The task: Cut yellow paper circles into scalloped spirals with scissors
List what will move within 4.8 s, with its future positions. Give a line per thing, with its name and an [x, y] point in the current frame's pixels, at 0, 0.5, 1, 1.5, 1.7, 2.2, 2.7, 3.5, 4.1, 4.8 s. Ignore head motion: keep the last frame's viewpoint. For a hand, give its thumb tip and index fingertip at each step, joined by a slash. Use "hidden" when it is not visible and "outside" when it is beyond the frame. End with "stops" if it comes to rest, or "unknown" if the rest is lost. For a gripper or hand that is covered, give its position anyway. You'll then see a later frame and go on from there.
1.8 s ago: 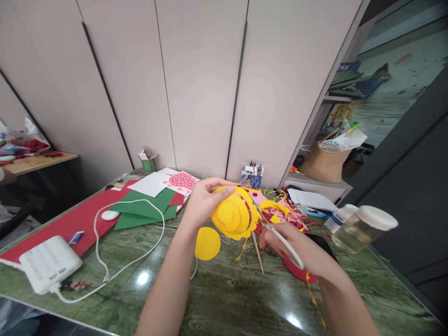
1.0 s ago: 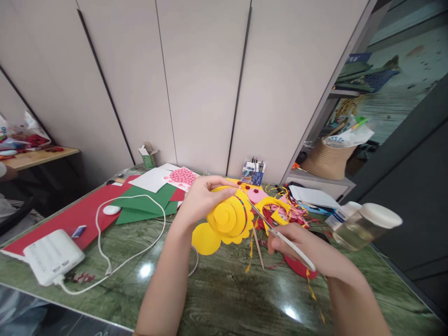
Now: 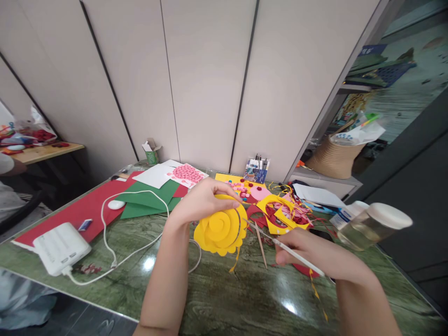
yellow scalloped paper spiral: [223, 226] [219, 230] [223, 223] [245, 211] [252, 206] [260, 207] [260, 206] [254, 209] [240, 213] [223, 224]
white-handled scissors: [279, 244] [276, 246] [278, 242] [285, 236] [289, 233] [292, 235] [289, 236] [288, 236] [282, 231] [278, 237]
left hand: [240, 202]/[242, 205] [238, 210]/[242, 212] [240, 200]/[240, 201] [249, 182]/[246, 181] [251, 179]/[248, 176] [257, 181]/[254, 179] [257, 180]/[254, 178] [254, 181]/[251, 180] [248, 187]/[246, 185] [242, 200]/[243, 201]
right hand: [273, 257]/[288, 267] [273, 261]/[280, 272] [270, 255]/[279, 266] unknown

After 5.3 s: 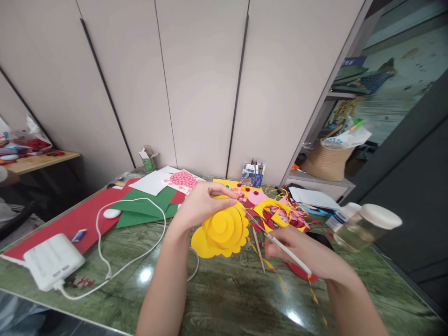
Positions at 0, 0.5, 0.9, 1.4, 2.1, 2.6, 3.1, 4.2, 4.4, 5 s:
yellow scalloped paper spiral: [224, 227] [223, 230] [217, 235] [213, 242] [215, 236] [238, 217] [246, 219] [240, 228] [242, 226] [248, 215]
white-handled scissors: [274, 240] [273, 241] [272, 247] [271, 254] [272, 250] [282, 237] [286, 238] [284, 237] [284, 235] [288, 237]
left hand: [235, 200]/[239, 199] [237, 204]/[240, 204] [233, 212]/[238, 213] [233, 224]/[238, 226] [234, 215]/[239, 216] [243, 191]/[242, 187] [247, 190]/[246, 187] [250, 201]/[251, 200] [250, 197]/[250, 197] [248, 189]/[249, 187]
right hand: [262, 248]/[280, 261] [262, 250]/[280, 263] [263, 257]/[279, 269] [264, 269]/[283, 277] [262, 263]/[273, 270] [281, 241]/[268, 257] [287, 240]/[272, 258] [281, 247]/[276, 261] [281, 242]/[269, 256] [285, 237]/[268, 258]

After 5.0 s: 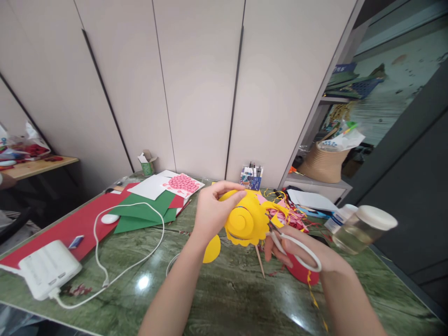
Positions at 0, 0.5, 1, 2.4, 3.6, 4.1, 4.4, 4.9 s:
yellow scalloped paper spiral: [245, 218] [234, 226] [233, 225] [248, 219] [250, 219] [251, 218] [250, 217] [244, 218]
white-handled scissors: [285, 240] [281, 239] hidden [282, 245] [280, 248] [274, 250] [274, 249] [273, 246]
left hand: [245, 193]/[245, 191] [242, 200]/[244, 200] [240, 202]/[243, 198] [245, 193]/[241, 190] [245, 193]/[242, 190] [245, 192]/[242, 189] stops
right hand: [281, 240]/[266, 261] [272, 245]/[273, 270] unknown

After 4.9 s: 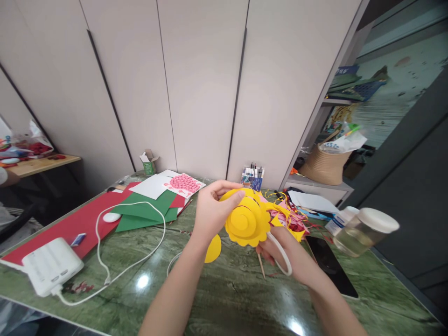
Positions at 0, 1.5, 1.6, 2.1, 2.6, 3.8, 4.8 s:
yellow scalloped paper spiral: [246, 218] [231, 225] [231, 225] [221, 233] [221, 236] [206, 253] [210, 247]
white-handled scissors: [275, 246] [271, 240] [272, 241] [270, 247] [272, 249] [269, 267] [271, 264]
left hand: [244, 193]/[242, 189] [237, 198]/[238, 191] [236, 198]/[237, 194] [232, 207]/[235, 208] [235, 211]/[237, 212] [226, 237]/[233, 241] [229, 234]/[235, 237]
right hand: [255, 239]/[261, 255] [259, 247]/[268, 261] [260, 248]/[270, 263] [263, 255]/[278, 270] [265, 256]/[274, 270] [267, 279]/[285, 287] [264, 278]/[279, 283]

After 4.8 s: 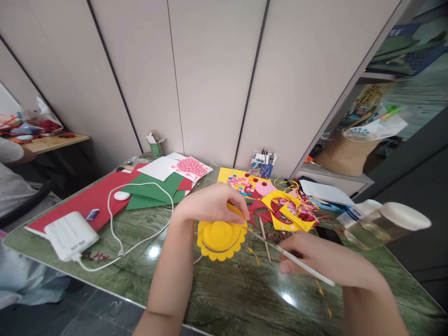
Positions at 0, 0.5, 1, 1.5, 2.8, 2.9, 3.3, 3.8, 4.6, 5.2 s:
yellow scalloped paper spiral: [221, 232] [256, 208] [273, 208] [271, 207] [256, 212] [253, 213] [254, 208] [256, 209] [236, 221] [229, 228]
white-handled scissors: [285, 253] [299, 232] [305, 235] [301, 234] [297, 230] [297, 231] [296, 229] [299, 229] [291, 235] [291, 245]
left hand: [242, 221]/[249, 224] [266, 184]/[261, 179] [275, 178]/[264, 179] [272, 177]/[263, 178] [266, 185]/[256, 183] [265, 187]/[255, 185] [258, 180]/[257, 176] [262, 180]/[259, 177] [252, 192]/[252, 193] [249, 206]/[252, 206]
right hand: [277, 267]/[292, 273] [297, 235]/[283, 252] [290, 225]/[276, 244] [281, 229]/[278, 243] [286, 229]/[283, 249] [286, 231]/[284, 251] [285, 227]/[285, 248] [287, 226]/[286, 245] [283, 237]/[293, 259] [282, 256]/[294, 267]

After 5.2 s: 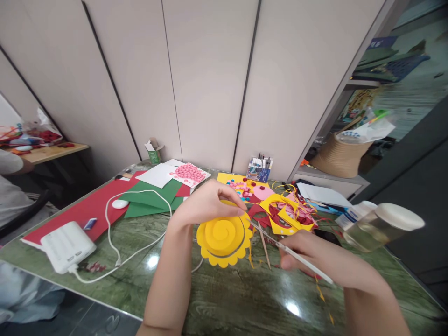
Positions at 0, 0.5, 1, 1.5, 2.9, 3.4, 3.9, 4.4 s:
yellow scalloped paper spiral: [224, 234] [219, 240] [218, 241] [218, 243] [266, 213] [265, 213] [257, 214] [253, 212]
white-handled scissors: [286, 249] [284, 253] [283, 256] [283, 258] [300, 240] [298, 239] [296, 238] [292, 235]
left hand: [244, 212]/[246, 212] [240, 220]/[245, 223] [240, 223]/[245, 227] [240, 228]/[245, 231] [265, 185]/[259, 182] [264, 184]/[259, 182] [260, 186]/[256, 184] [256, 183]/[255, 180]
right hand: [278, 261]/[290, 272] [280, 267]/[282, 278] [277, 270]/[289, 280] [277, 274]/[294, 284] [284, 228]/[272, 250] [277, 228]/[274, 248] stops

